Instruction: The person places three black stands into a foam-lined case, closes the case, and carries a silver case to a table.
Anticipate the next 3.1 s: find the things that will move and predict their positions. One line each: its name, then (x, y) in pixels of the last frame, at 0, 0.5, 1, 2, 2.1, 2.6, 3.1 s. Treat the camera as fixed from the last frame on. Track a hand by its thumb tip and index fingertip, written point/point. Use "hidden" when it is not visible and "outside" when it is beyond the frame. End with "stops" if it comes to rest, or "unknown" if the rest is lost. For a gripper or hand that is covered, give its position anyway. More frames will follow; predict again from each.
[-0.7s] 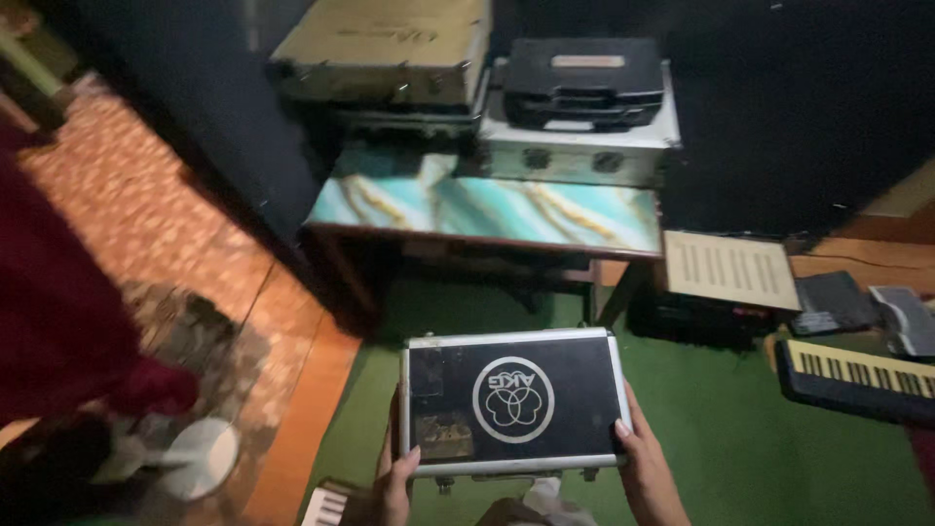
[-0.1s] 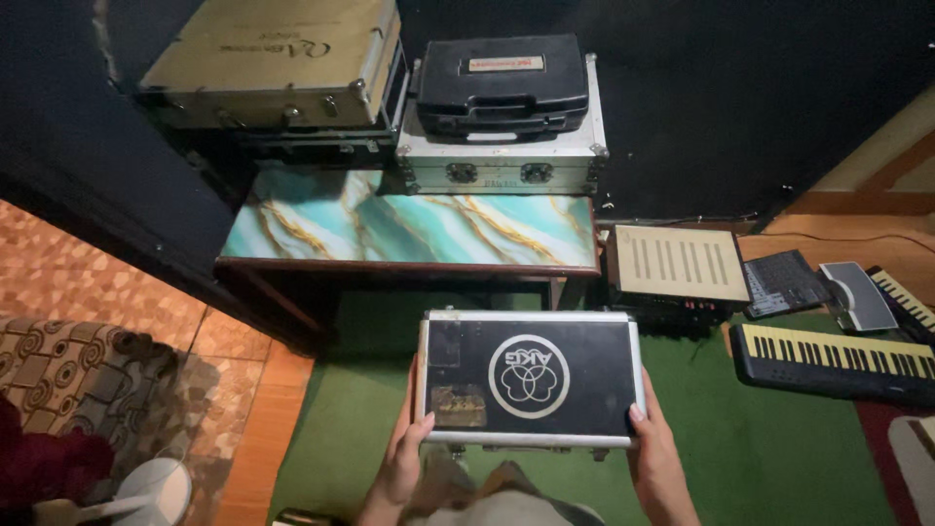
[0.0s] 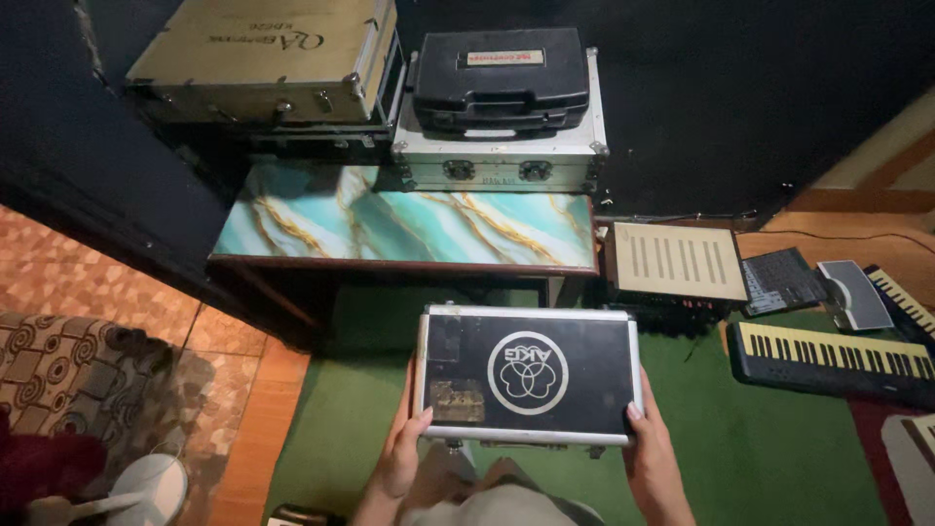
black and silver AKG case: (527, 374) (506, 313) (485, 266) (495, 252) (493, 254) (494, 255) (490, 237)
left hand: (425, 414)/(421, 359) (414, 339)/(413, 304) (409, 278)/(411, 253) (439, 268)/(430, 251) (438, 267)/(429, 250) (444, 268)/(430, 251) (489, 257)/(492, 225)
right hand: (632, 410)/(632, 371) (597, 338)/(603, 312) (552, 288)/(562, 276) (553, 256)/(557, 247) (550, 259)/(556, 250) (546, 263)/(556, 252) (489, 262)/(491, 233)

